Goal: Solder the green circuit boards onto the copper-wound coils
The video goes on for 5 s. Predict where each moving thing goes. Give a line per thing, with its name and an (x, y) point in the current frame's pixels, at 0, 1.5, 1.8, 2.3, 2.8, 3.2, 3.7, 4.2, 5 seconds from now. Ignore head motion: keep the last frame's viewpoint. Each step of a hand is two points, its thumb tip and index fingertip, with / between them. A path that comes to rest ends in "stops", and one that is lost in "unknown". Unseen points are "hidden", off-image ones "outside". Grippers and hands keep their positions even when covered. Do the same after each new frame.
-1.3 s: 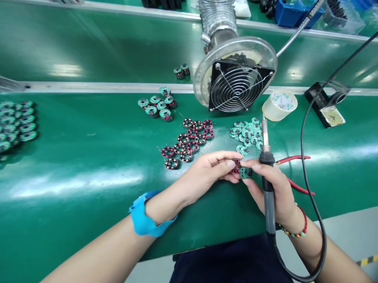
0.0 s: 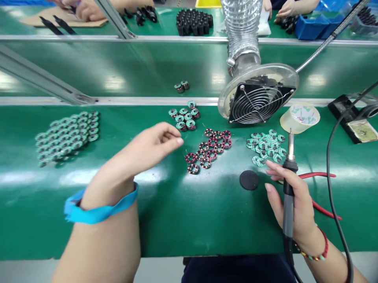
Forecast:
soldering iron: (289, 185) (280, 195) (272, 196) (293, 193) (276, 195) (277, 194) (278, 194) (277, 186) (299, 180)
copper-wound coil: (191, 158) (259, 187) (256, 187) (270, 184) (258, 188) (260, 186) (260, 186) (258, 179) (259, 181)
left hand: (187, 141)/(181, 138) (252, 183)/(245, 193) (257, 185)/(248, 189) (247, 170)/(242, 180) (252, 180)/(244, 181) (251, 178)/(242, 183) (249, 176)/(241, 182) (231, 156)/(226, 164) (255, 161)/(254, 159)
right hand: (267, 186)/(273, 166) (258, 194)/(259, 175) (253, 196)/(251, 181) (263, 192)/(273, 175) (255, 193)/(255, 180) (257, 192)/(257, 178) (257, 191)/(257, 178) (256, 184)/(257, 168) (282, 175)/(285, 160)

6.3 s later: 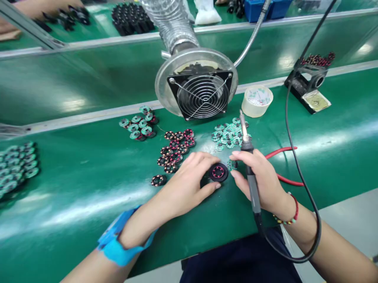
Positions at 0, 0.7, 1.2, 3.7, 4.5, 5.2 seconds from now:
soldering iron: (250, 167) (231, 175) (230, 175) (255, 197) (228, 176) (230, 176)
round green circuit board: (233, 165) (214, 175) stops
left hand: (218, 179)/(222, 164) (209, 177)/(212, 171) (212, 173)/(214, 180) (211, 171)/(210, 178) (208, 173)/(208, 180) (209, 175)/(210, 182)
right hand: (236, 170)/(229, 156) (223, 179)/(210, 166) (223, 177)/(209, 165) (237, 198)/(232, 184) (220, 176)/(207, 160) (222, 178)/(208, 159)

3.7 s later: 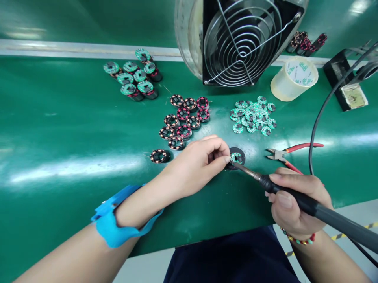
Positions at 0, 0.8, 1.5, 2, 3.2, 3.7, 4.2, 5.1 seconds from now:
soldering iron: (301, 200) (252, 165) (255, 166) (259, 169) hidden (307, 188) (281, 175) (256, 162)
right hand: (270, 195)/(265, 177) (238, 164)/(229, 143) (241, 166)/(233, 142) (243, 171)/(236, 145) unknown

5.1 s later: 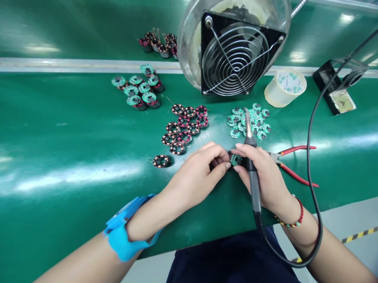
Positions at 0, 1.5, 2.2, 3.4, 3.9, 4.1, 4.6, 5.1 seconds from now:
soldering iron: (252, 165) (272, 157) (274, 159) hidden hidden hidden (281, 154) (288, 152)
bunch of copper-wound coils: (151, 42) (129, 38) (142, 139) (184, 166) stops
bunch of red-wound coils: (170, 45) (170, 45) (170, 45) (124, 50) (95, 49) (88, 41) (123, 139) (147, 139)
left hand: (227, 162)/(227, 168) (139, 48)/(139, 49) (156, 145)/(159, 131) (129, 45)/(131, 48) (107, 51)/(102, 43) (101, 42)/(96, 38) (137, 153)/(140, 127) (154, 142)/(156, 136)
right hand: (237, 166)/(232, 147) (257, 157)/(257, 142) (258, 158)/(260, 143) unknown

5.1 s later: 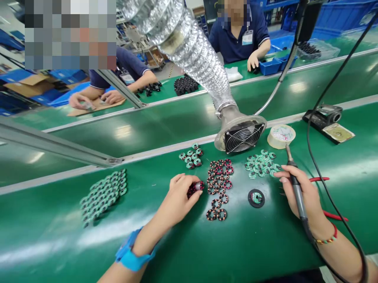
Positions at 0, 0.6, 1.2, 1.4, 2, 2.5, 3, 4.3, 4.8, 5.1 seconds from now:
soldering iron: (295, 185) (294, 188) (292, 196) (292, 194) (269, 204) (270, 201) (273, 208) hidden hidden hidden
bunch of copper-wound coils: (217, 209) (217, 209) (222, 205) (234, 187) (237, 184) stops
bunch of red-wound coils: (196, 188) (190, 189) (210, 185) (210, 177) stops
left hand: (199, 190)/(200, 185) (179, 180)/(185, 172) (232, 215)/(228, 184) (234, 194)/(233, 174) (249, 206)/(250, 203) (248, 201)/(250, 201) (252, 198)/(255, 202) (246, 197)/(249, 203) stops
right hand: (283, 179)/(280, 168) (282, 183)/(278, 171) (278, 190)/(273, 179) (279, 190)/(275, 177) (257, 202)/(251, 187) (259, 202)/(252, 186) (262, 208)/(251, 195) unknown

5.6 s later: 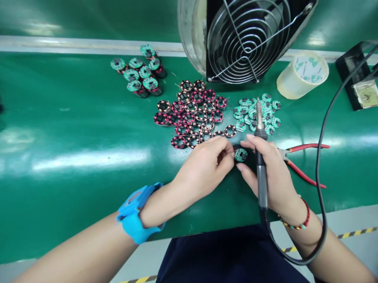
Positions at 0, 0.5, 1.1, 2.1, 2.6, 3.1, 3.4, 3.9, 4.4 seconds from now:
soldering iron: (261, 161) (266, 165) (278, 167) (261, 171) (281, 169) (284, 165) (272, 175) (268, 173) (272, 171)
copper-wound coil: (240, 156) (240, 157) (234, 153) (240, 159) (136, 105) (144, 87) stops
round green circuit board: (240, 155) (245, 156) (254, 157) (242, 158) (135, 102) (142, 84) stops
copper-wound coil: (161, 119) (161, 119) (161, 119) (161, 119) (161, 119) (159, 118) (188, 140) (243, 174) (251, 164)
left hand: (227, 154)/(229, 161) (234, 164)/(241, 151) (240, 160)/(243, 149) (245, 161)/(255, 157) (137, 104)/(131, 97) (166, 126)/(162, 117) (188, 146)/(195, 135) (230, 165)/(232, 168) (227, 158)/(218, 178)
right hand: (241, 162)/(241, 136) (244, 164)/(246, 141) (253, 166)/(262, 142) (242, 168)/(239, 149) (253, 167)/(273, 145) (256, 165)/(272, 142) (248, 172)/(251, 150) (242, 179)/(249, 155) (243, 170)/(253, 150)

